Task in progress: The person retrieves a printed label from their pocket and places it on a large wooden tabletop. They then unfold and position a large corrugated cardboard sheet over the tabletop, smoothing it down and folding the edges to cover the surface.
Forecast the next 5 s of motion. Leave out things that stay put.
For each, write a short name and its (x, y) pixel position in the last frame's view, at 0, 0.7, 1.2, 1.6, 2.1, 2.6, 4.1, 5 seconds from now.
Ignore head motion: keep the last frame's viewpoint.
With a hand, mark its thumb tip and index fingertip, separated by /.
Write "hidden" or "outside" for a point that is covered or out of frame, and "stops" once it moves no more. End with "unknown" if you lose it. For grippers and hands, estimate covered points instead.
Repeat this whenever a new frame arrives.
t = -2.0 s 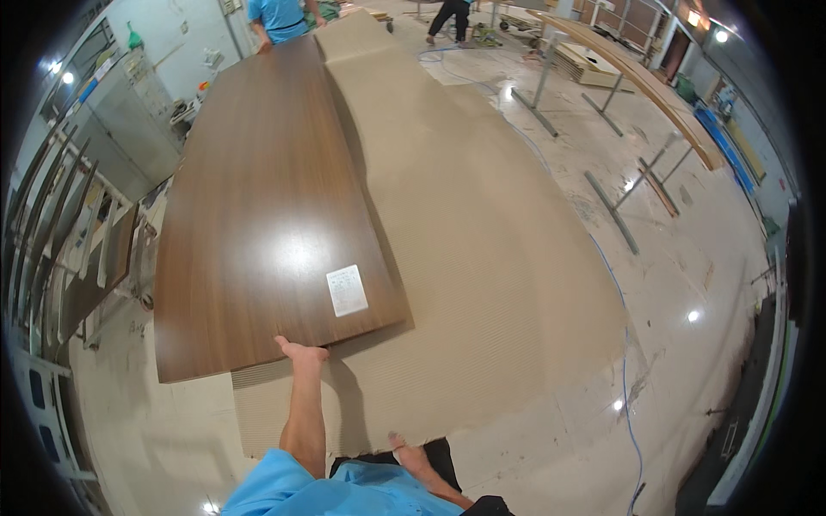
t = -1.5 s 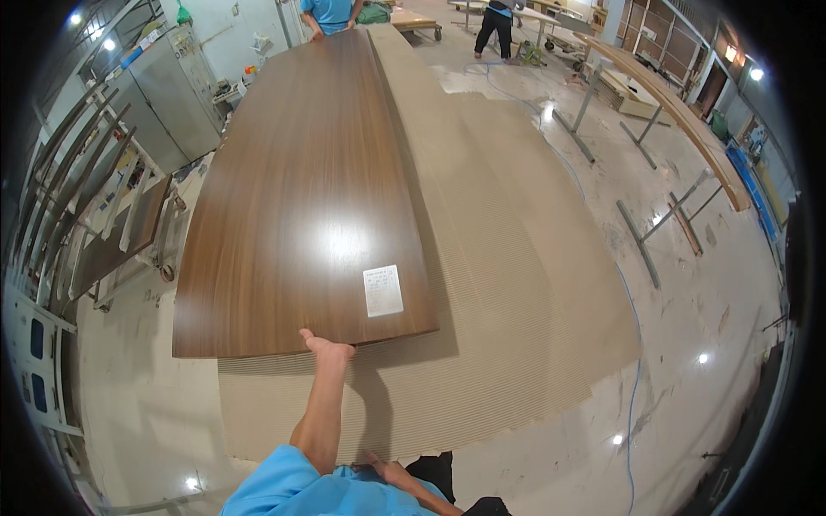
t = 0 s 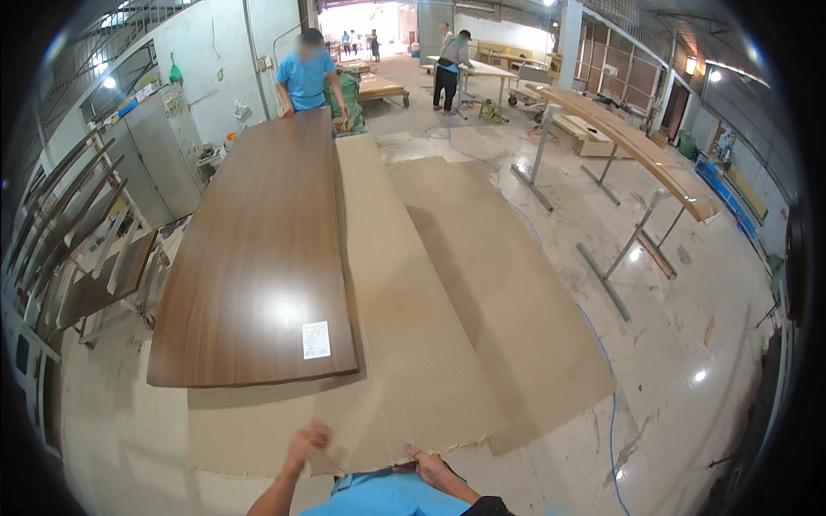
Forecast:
large brown wooden panel: (265, 232) (273, 234) (276, 235) (289, 235) (280, 230) (274, 236) (274, 247) (278, 251)
corrugated cardboard sheet: (387, 264) (391, 284) (397, 286) (394, 297) (392, 277) (395, 272) (397, 288) (398, 292)
left hand: (313, 432)/(316, 431) (243, 370)/(263, 368) (256, 370)/(275, 365) (255, 369)/(271, 369) (254, 371)/(272, 370) (259, 372)/(272, 378) (265, 368)/(279, 368) (267, 385)/(280, 383)

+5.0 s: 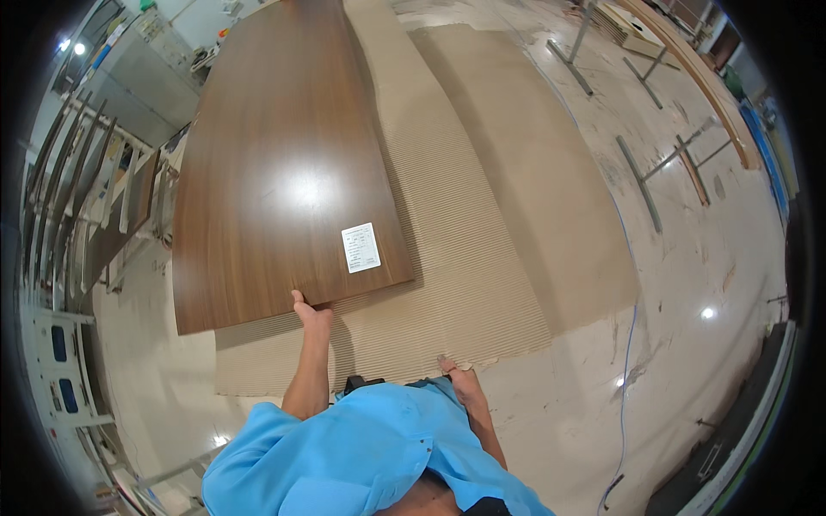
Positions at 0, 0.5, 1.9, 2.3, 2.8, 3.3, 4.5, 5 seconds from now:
large brown wooden panel: (287, 135) (284, 134) (281, 137) (282, 140) (283, 146) (270, 121) stops
corrugated cardboard sheet: (432, 168) (430, 161) (434, 177) (432, 173) (437, 177) (424, 138) (415, 84) (386, 89)
left hand: (291, 286)/(305, 279) (289, 285)/(304, 279) (282, 286)/(295, 281) (280, 287)/(295, 282) (285, 288)/(300, 282) (455, 312)/(437, 292) (485, 352)/(472, 334) (485, 337)/(482, 339)
right hand: (440, 358)/(439, 349) (438, 361)/(436, 358) (440, 361)/(440, 351) (442, 360)/(440, 359) (442, 363)/(443, 360) (429, 358)/(426, 353) (456, 183)/(449, 196) (459, 196)/(465, 213)

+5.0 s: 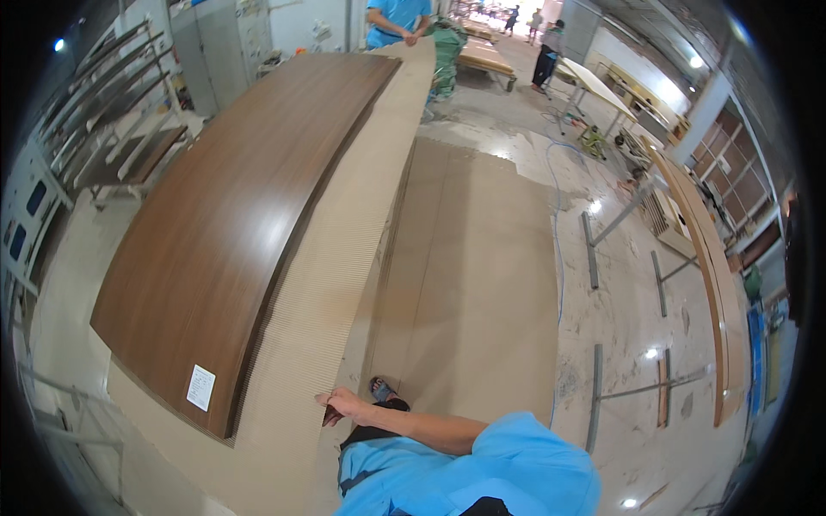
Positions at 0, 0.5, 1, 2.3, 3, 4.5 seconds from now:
corrugated cardboard sheet: (336, 232) (335, 224) (323, 220) (330, 130) (336, 126) (272, 208)
left hand: (306, 496)/(308, 493) (293, 446)/(296, 434) (227, 476)/(230, 474) (264, 258)/(246, 249) (257, 276)/(240, 266) (206, 417)/(195, 397)
right hand: (315, 396)/(315, 411) (335, 411)/(343, 423) (387, 170)/(372, 181) (324, 149)/(343, 136) (347, 106)/(361, 98) (239, 456)/(227, 434)

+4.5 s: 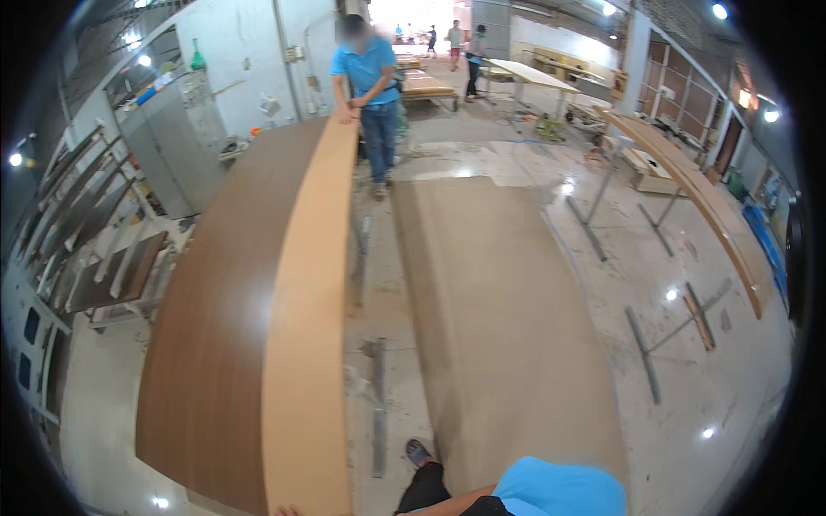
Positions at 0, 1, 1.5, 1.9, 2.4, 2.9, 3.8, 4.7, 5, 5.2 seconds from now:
corrugated cardboard sheet: (307, 290) (227, 404) (273, 360) (329, 370) (299, 419) (268, 431) (292, 380) (276, 375) (268, 385) (258, 395)
corrugated cardboard sheet: (503, 303) (503, 303) (508, 397) (559, 371) (612, 419) (574, 444) (511, 370) (454, 306) (445, 306) (418, 301)
left hand: outside/(291, 502) outside/(263, 497) outside/(286, 510) outside/(304, 503) (356, 514)/(332, 498) (350, 497)/(335, 488) (333, 474)/(326, 469) (335, 474)/(328, 467) (344, 475)/(328, 461) (349, 474)/(334, 459)
right hand: outside outside outside (584, 469)/(581, 461) (672, 437)/(669, 413) (697, 463)/(699, 438) (636, 440)/(633, 426) (667, 483)/(656, 479) (702, 506)/(700, 485) unknown

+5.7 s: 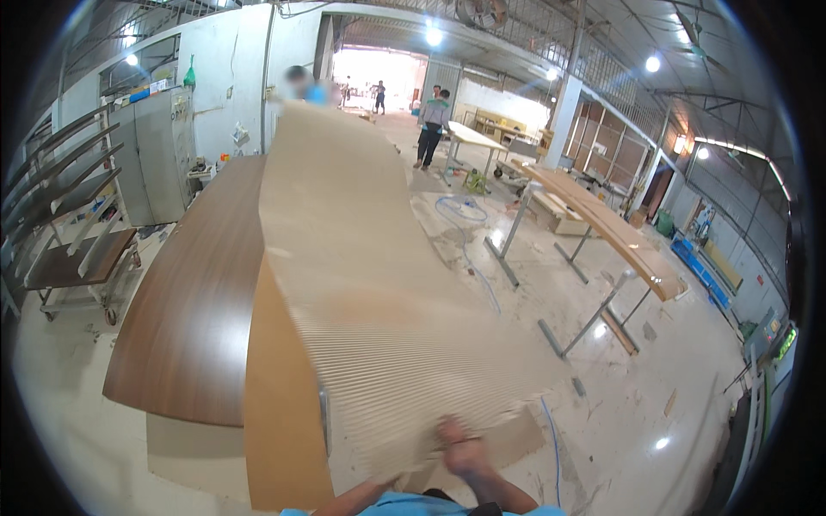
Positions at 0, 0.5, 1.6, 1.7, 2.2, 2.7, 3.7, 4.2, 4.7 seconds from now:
corrugated cardboard sheet: (274, 342) (274, 342) (274, 342) (256, 335) (305, 319) (333, 454) (333, 454) (333, 454) (287, 478)
corrugated cardboard sheet: (361, 264) (323, 328) (166, 333) (166, 339) (160, 334) (158, 326) (100, 311) (89, 303) (95, 282)
left hand: (415, 442)/(408, 427) (416, 484)/(402, 464) (105, 476)/(113, 469) (98, 478)/(105, 470) (82, 466)/(87, 463) (67, 452)/(73, 451) unknown
right hand: (455, 416)/(437, 405) outside (365, 491)/(366, 483) (367, 478)/(364, 475) (351, 438)/(368, 434) (295, 438)/(292, 434) (176, 450)/(170, 451) (264, 496)/(268, 501) (217, 484)/(225, 480)

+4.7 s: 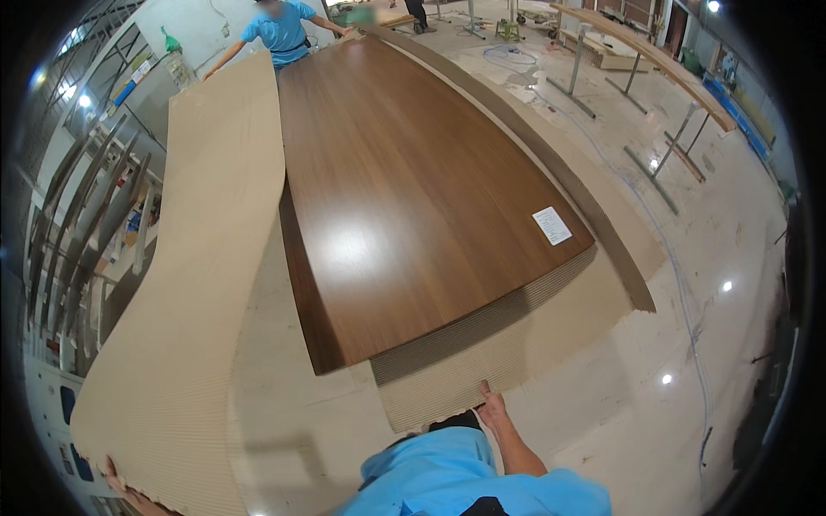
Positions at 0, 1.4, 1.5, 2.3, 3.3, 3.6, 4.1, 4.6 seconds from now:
large brown wooden panel: (400, 174) (400, 174) (400, 174) (396, 164) (388, 153) (406, 134) (399, 134) (393, 153)
corrugated cardboard sheet: (510, 342) (508, 321) (509, 318) (510, 275) (511, 244) (521, 207) (509, 203) (503, 232)
corrugated cardboard sheet: (206, 258) (219, 251) (220, 255) (219, 334) (251, 372) (280, 382) (279, 409) (247, 383)
left hand: (110, 462)/(110, 451) (127, 436)/(131, 429) (127, 436)/(130, 429) (168, 490)/(171, 482) (216, 507)/(215, 498) (240, 511)/(237, 503) outside outside
right hand: (485, 380)/(483, 372) (473, 340)/(473, 338) (473, 337)/(474, 332) (495, 283)/(487, 287) (498, 261)/(490, 272) (501, 245)/(499, 261) (499, 245)/(497, 261) (495, 253)/(487, 266)

